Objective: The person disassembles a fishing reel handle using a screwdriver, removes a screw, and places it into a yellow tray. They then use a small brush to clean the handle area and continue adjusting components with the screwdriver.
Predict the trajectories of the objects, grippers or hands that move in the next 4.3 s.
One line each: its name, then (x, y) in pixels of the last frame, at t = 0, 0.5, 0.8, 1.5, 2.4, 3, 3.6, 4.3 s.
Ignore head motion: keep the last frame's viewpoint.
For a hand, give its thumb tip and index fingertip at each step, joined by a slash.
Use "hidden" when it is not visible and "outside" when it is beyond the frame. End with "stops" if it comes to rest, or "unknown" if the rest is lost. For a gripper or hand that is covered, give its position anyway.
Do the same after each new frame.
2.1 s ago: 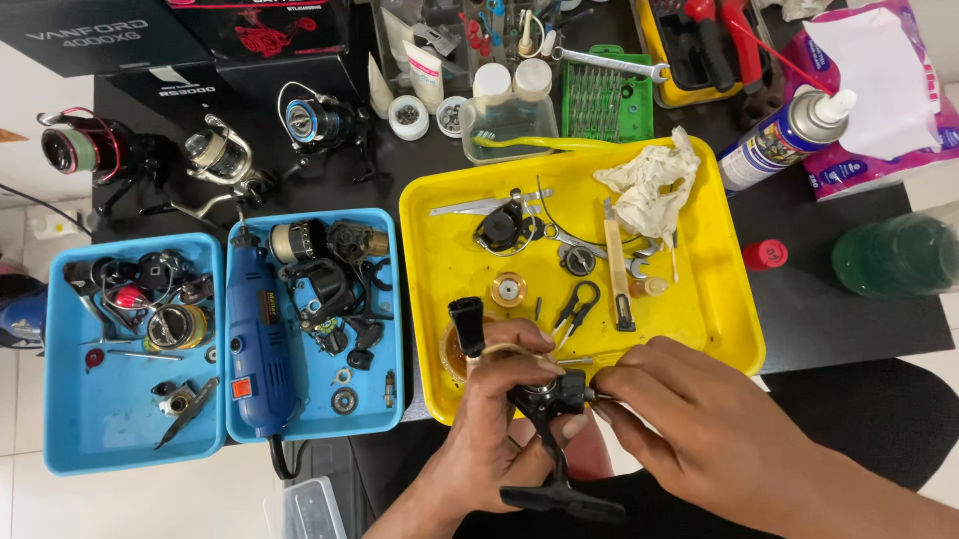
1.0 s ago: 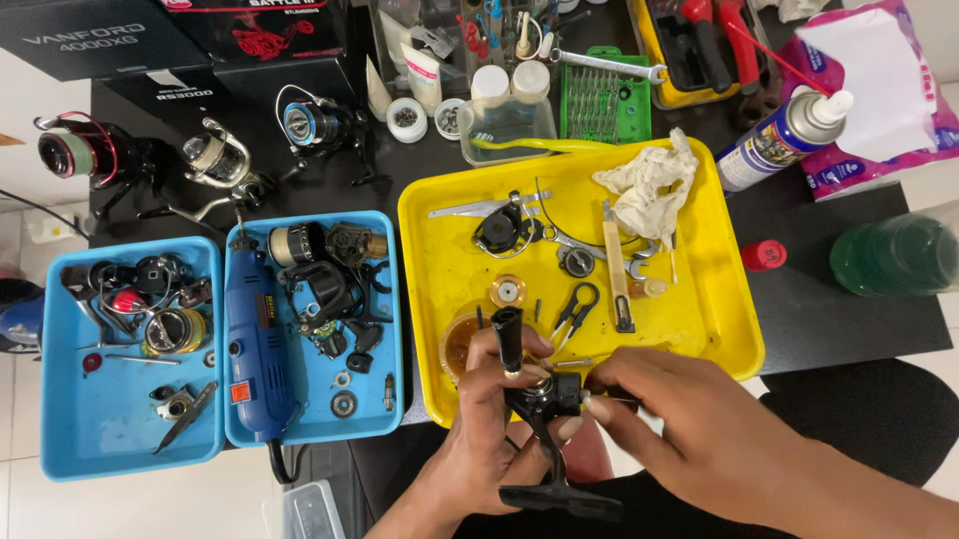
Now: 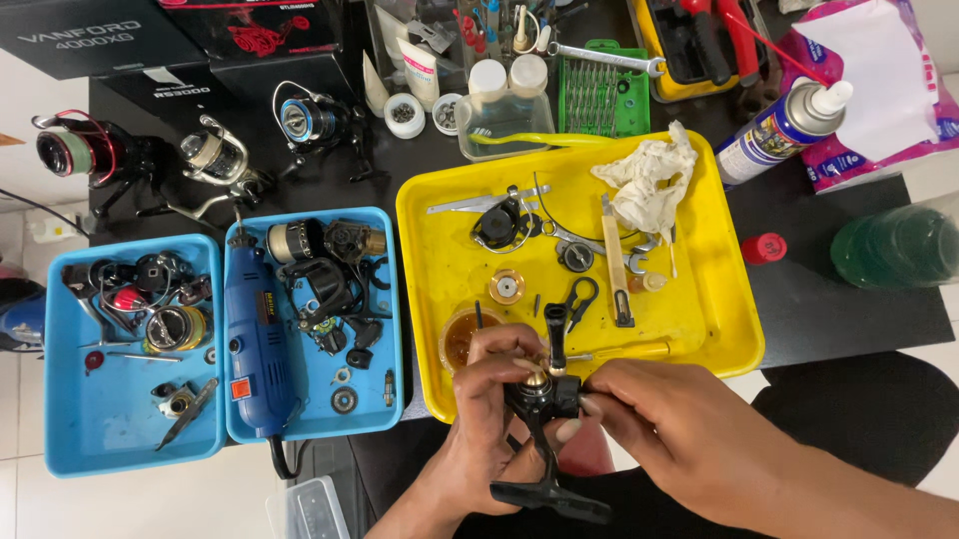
small silver metal sleeve: hidden hidden hidden (578, 402) (584, 404) (614, 409) (643, 419) (647, 395)
left hand: (564, 420)/(524, 371) (557, 418)/(521, 373) (558, 419)/(515, 363) (550, 413)/(509, 306) (560, 410)/(503, 305) (565, 414)/(500, 309) (544, 429)/(512, 299) (578, 426)/(512, 304)
right hand: (585, 415)/(599, 424) (582, 423)/(595, 422) (583, 416)/(595, 403) (581, 417)/(583, 383) (600, 415)/(606, 394) (624, 417)/(637, 388) (656, 431)/(668, 400) (663, 393)/(636, 391)

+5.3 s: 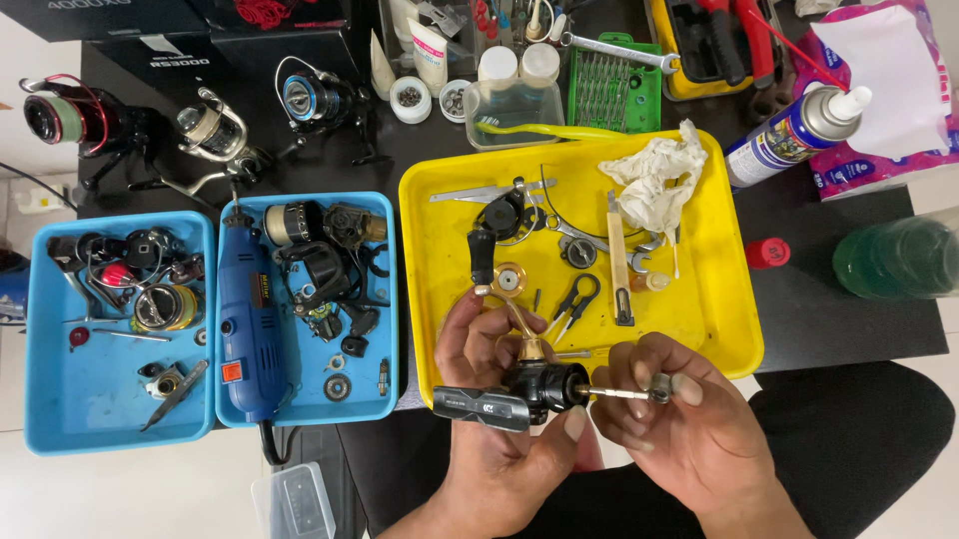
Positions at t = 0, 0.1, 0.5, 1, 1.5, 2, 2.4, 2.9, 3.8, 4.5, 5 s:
black spinning reel body with gold crank handle: (545, 386) (544, 387) (541, 385) (540, 384) (545, 399) (538, 402) (541, 403) (550, 410) (547, 416) (547, 407) (544, 404)
small silver metal sleeve: (661, 388) (660, 388) (656, 379) (652, 380) (647, 427) (597, 410) (595, 411) (585, 429) (581, 434) (589, 414) (584, 410)
left hand: (574, 403)/(488, 302) (570, 403)/(482, 304) (570, 401)/(477, 304) (569, 400)/(477, 301) (572, 426)/(490, 307) (476, 334)/(510, 371) (547, 415)/(461, 323) (572, 441)/(492, 307) (566, 455)/(480, 308) (563, 433)/(463, 330) (561, 431)/(460, 332)
right hand: (673, 386)/(644, 384) (674, 387)/(645, 385) (668, 378)/(642, 378) (666, 383)/(647, 370) (662, 448)/(656, 411) (613, 425)/(626, 399) (606, 423)/(612, 398) (571, 455)/(611, 415) (584, 451)/(598, 423) (602, 428)/(607, 402) (597, 433)/(598, 398)

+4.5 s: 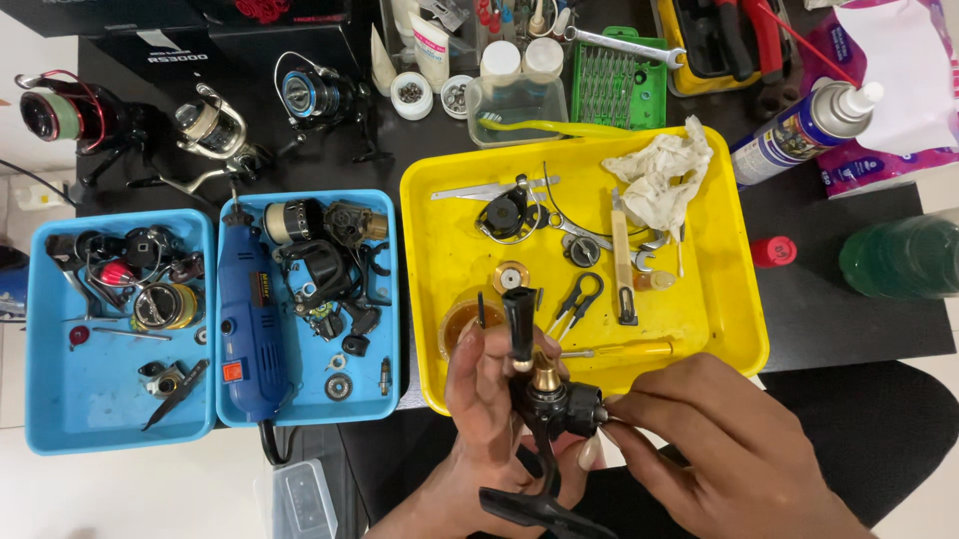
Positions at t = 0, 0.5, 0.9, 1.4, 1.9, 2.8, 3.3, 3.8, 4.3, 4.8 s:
black spinning reel body with gold crank handle: (557, 407) (554, 405) (559, 409) (551, 397) (545, 406) (543, 405) (563, 356) (575, 336) (573, 341) (515, 334)
left hand: (573, 434)/(471, 328) (571, 431)/(469, 331) (579, 439)/(480, 341) (577, 423)/(473, 299) (560, 432)/(475, 287) (570, 433)/(473, 300) (545, 358)/(527, 275) (550, 329)/(545, 265) (549, 333)/(542, 270) (496, 333)/(489, 267)
right hand: (613, 429)/(618, 402) (607, 434)/(608, 398) (608, 435)/(604, 406) (602, 438)/(598, 398) (582, 435)/(583, 408) (582, 430)/(595, 404) (590, 391)/(601, 344) (595, 358)/(592, 299) (590, 364)/(588, 321) (691, 264)/(702, 229)

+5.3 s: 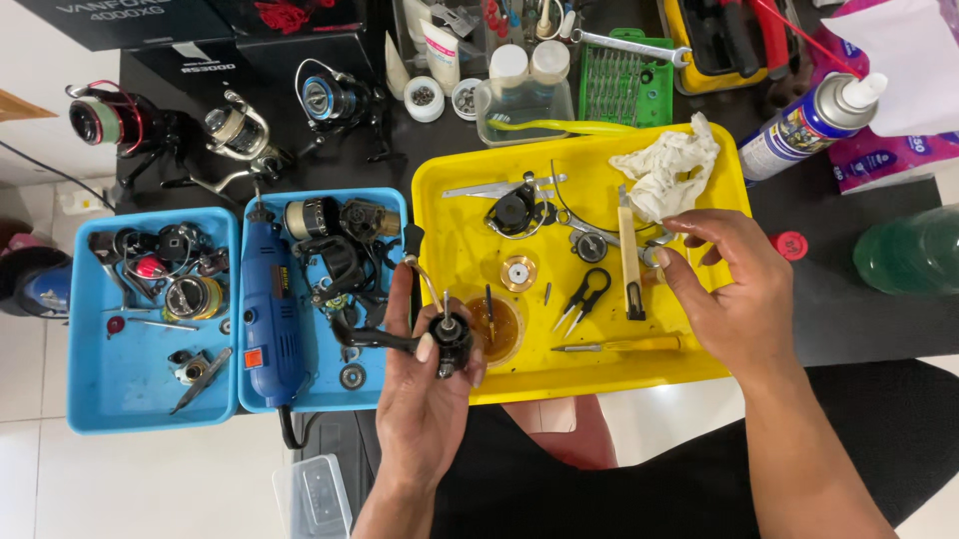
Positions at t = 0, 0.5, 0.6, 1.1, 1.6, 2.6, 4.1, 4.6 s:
black spinning reel body with gold crank handle: (450, 341) (469, 338) (474, 336) (489, 341) (534, 393) (562, 434) (528, 363) (532, 333)
left hand: (428, 344)/(407, 270) (450, 341)/(426, 267) (453, 336)/(441, 264) (467, 338)/(476, 306) (522, 409)/(532, 362) (598, 451)/(580, 404) (543, 381)/(540, 332) (555, 352)/(545, 309)
right hand: (661, 251)/(670, 226) (671, 256)/(676, 235) (674, 258)/(678, 241) (682, 277)/(684, 262) (628, 395)/(621, 355) (643, 454)/(647, 431) (557, 378)/(566, 349) (561, 342)/(573, 327)

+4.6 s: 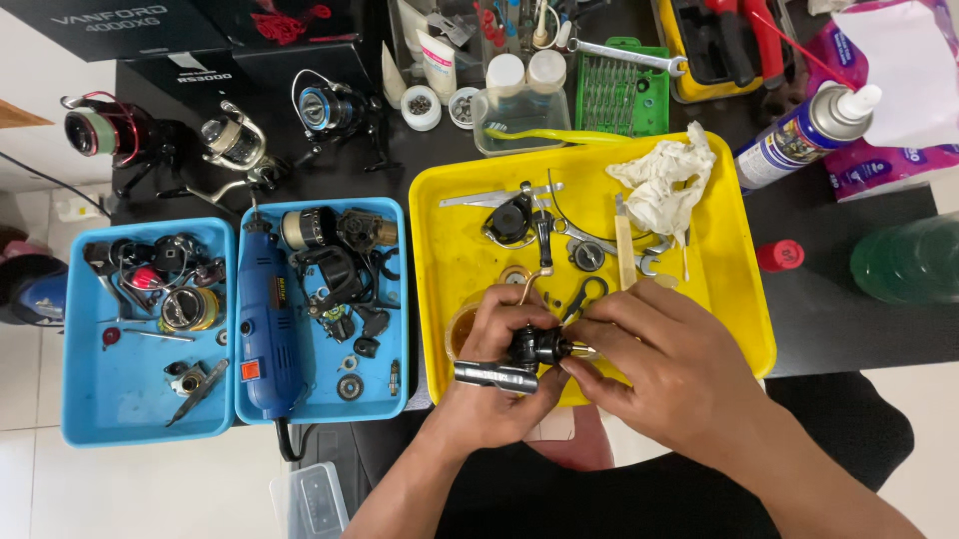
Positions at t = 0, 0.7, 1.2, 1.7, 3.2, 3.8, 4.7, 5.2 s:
black spinning reel body with gold crank handle: (533, 346) (515, 330) (523, 350) (530, 364) (515, 359) stops
small silver metal sleeve: hidden hidden hidden hidden (589, 375) (550, 367) hidden hidden
wide metal roller bearing ring: (565, 347) (584, 334) (580, 340) (564, 354) (511, 318) (518, 325) (526, 335) (523, 336)
left hand: (556, 365)/(547, 322) (550, 353)/(528, 309) (563, 355)/(573, 320) (558, 371)/(569, 344) (510, 331)/(524, 304) (518, 338)/(526, 309) (531, 351)/(532, 316) (528, 353)/(529, 321)
right hand: (562, 355)/(575, 340) (594, 349)/(605, 320) (587, 354)/(599, 328) (577, 371)/(585, 338) (604, 389)/(612, 361) (557, 380)/(563, 359) (549, 378)/(558, 365) (548, 385)/(560, 368)

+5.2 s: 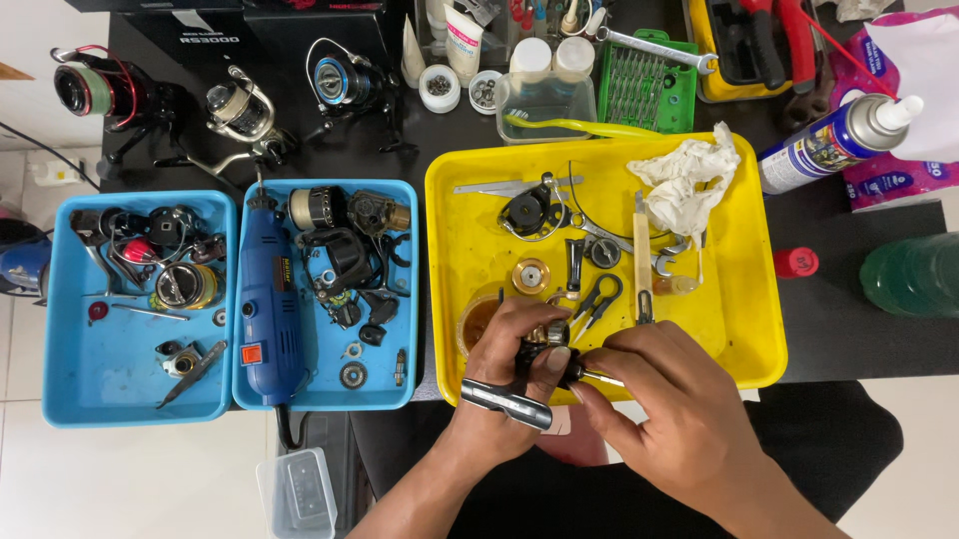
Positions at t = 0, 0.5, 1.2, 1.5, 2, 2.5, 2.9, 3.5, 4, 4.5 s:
small silver metal sleeve: hidden hidden (591, 371) (618, 370) (641, 377) (633, 369) (623, 365) (589, 365) (588, 370) hidden
right hand: (577, 384)/(590, 367) (585, 384)/(597, 373) (596, 383)/(609, 363) (622, 383)/(632, 367) (642, 397)/(654, 374) (632, 378)/(646, 355) (623, 373)/(637, 360) (601, 383)/(608, 353) (594, 382)/(600, 364) (596, 384)/(607, 366)

